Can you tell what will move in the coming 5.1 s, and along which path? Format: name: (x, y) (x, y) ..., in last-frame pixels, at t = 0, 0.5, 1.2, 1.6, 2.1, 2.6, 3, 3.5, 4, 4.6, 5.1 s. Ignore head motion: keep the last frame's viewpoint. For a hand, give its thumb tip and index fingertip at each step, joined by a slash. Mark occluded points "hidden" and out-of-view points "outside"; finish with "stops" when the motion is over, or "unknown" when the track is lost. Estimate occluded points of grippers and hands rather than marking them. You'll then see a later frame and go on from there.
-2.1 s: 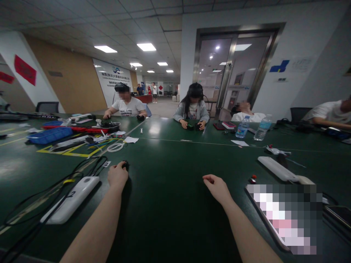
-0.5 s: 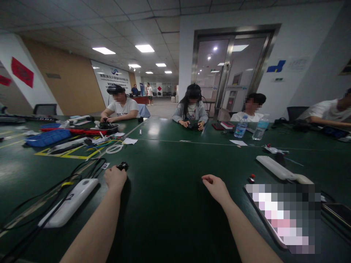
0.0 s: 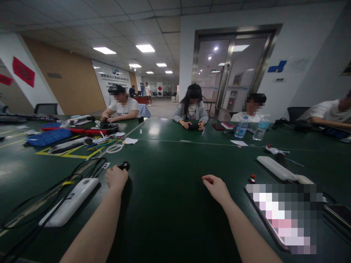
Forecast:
small black device: (124, 167) (181, 184) (183, 186) (183, 186) (184, 187) (184, 186) (182, 187) (182, 187) (182, 187) (184, 188) (153, 166)
tiny gray metal piece: hidden (186, 184) (205, 176) (215, 172) hidden hidden hidden hidden hidden hidden hidden
left hand: (124, 169)/(118, 167) (179, 188)/(181, 179) (182, 192)/(187, 182) (182, 192)/(187, 182) (182, 192)/(187, 181) (181, 192)/(186, 181) (182, 192)/(184, 184) (182, 193)/(184, 185) (181, 192)/(184, 186) (181, 193)/(189, 189) (150, 170)/(154, 165)
right hand: (205, 182)/(202, 179) (199, 183)/(195, 178) (213, 170)/(214, 168) (215, 171)/(217, 171) (212, 170)/(213, 168) (190, 189)/(186, 185) (188, 192)/(184, 187) (188, 192)/(184, 187) (189, 192)/(184, 186) (188, 194)/(185, 188) (201, 184)/(198, 179)

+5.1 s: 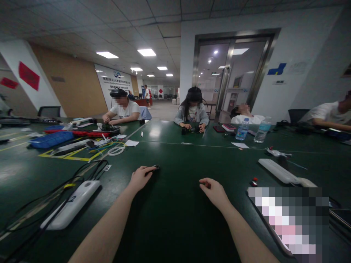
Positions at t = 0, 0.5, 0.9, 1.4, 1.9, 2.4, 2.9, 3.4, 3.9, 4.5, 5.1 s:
small black device: (154, 169) (131, 168) stops
left hand: (151, 172)/(155, 168) (130, 169)/(128, 166) stops

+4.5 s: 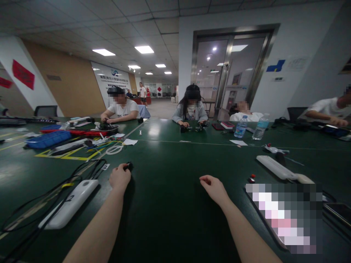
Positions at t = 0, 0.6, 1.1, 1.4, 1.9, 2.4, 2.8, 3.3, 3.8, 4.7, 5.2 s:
small black device: (129, 167) (129, 167) (127, 167) (127, 167) (133, 167) (184, 190) stops
left hand: (127, 169)/(127, 166) (128, 167)/(126, 166) (127, 168)/(121, 167) (127, 168)/(121, 167) (133, 168)/(128, 166) (183, 196)/(187, 188) (183, 197)/(187, 187) stops
right hand: (202, 182)/(199, 179) (202, 182)/(199, 179) (202, 182)/(200, 179) (202, 183)/(199, 179) (202, 183)/(199, 180) (188, 197)/(184, 187) (187, 197)/(183, 193) (212, 170)/(212, 169) (210, 170)/(213, 170) (210, 172)/(213, 171) (190, 193)/(186, 188)

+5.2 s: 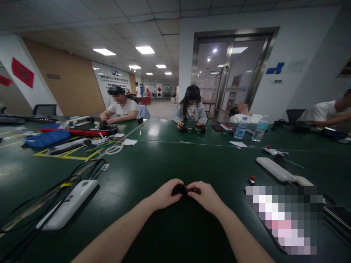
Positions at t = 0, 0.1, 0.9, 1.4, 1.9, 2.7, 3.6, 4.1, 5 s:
small black device: (182, 190) (181, 190) (180, 190) (180, 190) (180, 191) (182, 191) (149, 168) (130, 167) (127, 168)
left hand: (181, 197)/(185, 186) (181, 197)/(185, 186) (181, 197)/(183, 189) (181, 197)/(183, 190) (181, 197)/(182, 192) (181, 197)/(183, 195) (147, 171)/(151, 167) (128, 169)/(129, 165) (124, 169)/(125, 165)
right hand: (189, 194)/(186, 189) (189, 195)/(186, 192) (188, 196)/(184, 195) (188, 196)/(183, 195) (188, 197)/(184, 197) (190, 195)/(187, 194) (202, 184)/(200, 182) (206, 183)/(204, 180) (206, 183)/(203, 181)

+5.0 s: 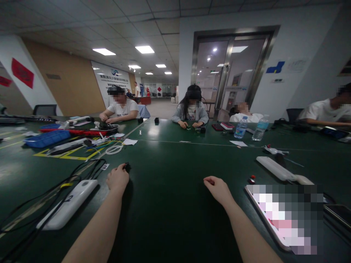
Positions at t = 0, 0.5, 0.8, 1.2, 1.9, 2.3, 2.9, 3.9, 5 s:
small black device: (127, 168) (127, 168) (128, 168) (128, 168) (126, 167) (126, 168) (125, 167) (133, 167) (183, 186)
left hand: (124, 169)/(125, 165) (125, 168)/(125, 165) (125, 169)/(125, 165) (126, 169)/(126, 165) (124, 168)/(124, 165) (126, 168)/(125, 165) (125, 168)/(120, 165) (133, 168)/(130, 166) (182, 192)/(184, 178)
right hand: (206, 183)/(203, 180) (206, 182)/(203, 181) (208, 180)/(206, 177) (210, 180)/(209, 176) (209, 180)/(207, 177) (209, 180)/(207, 177) (209, 180)/(207, 177) (208, 180)/(206, 177) (211, 170)/(211, 169)

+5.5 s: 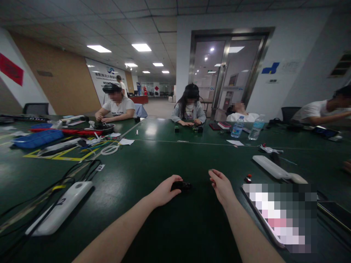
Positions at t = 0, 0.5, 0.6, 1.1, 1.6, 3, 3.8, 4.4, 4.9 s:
small black device: (181, 186) (181, 186) (181, 186) (181, 186) (182, 186) (183, 189) (124, 168) stops
tiny gray metal piece: (210, 171) (210, 172) (210, 172) (210, 172) (202, 170) hidden hidden hidden hidden
left hand: (179, 192)/(182, 180) (179, 192)/(183, 181) (179, 192)/(183, 181) (180, 191)/(183, 181) (179, 191)/(183, 181) (179, 192)/(184, 190) (122, 168)/(122, 165) stops
right hand: (209, 170)/(210, 170) (210, 171)/(211, 171) (210, 171)/(211, 171) (209, 171)/(212, 170) (202, 172)/(202, 169) (186, 193)/(182, 188) (203, 180)/(200, 177) stops

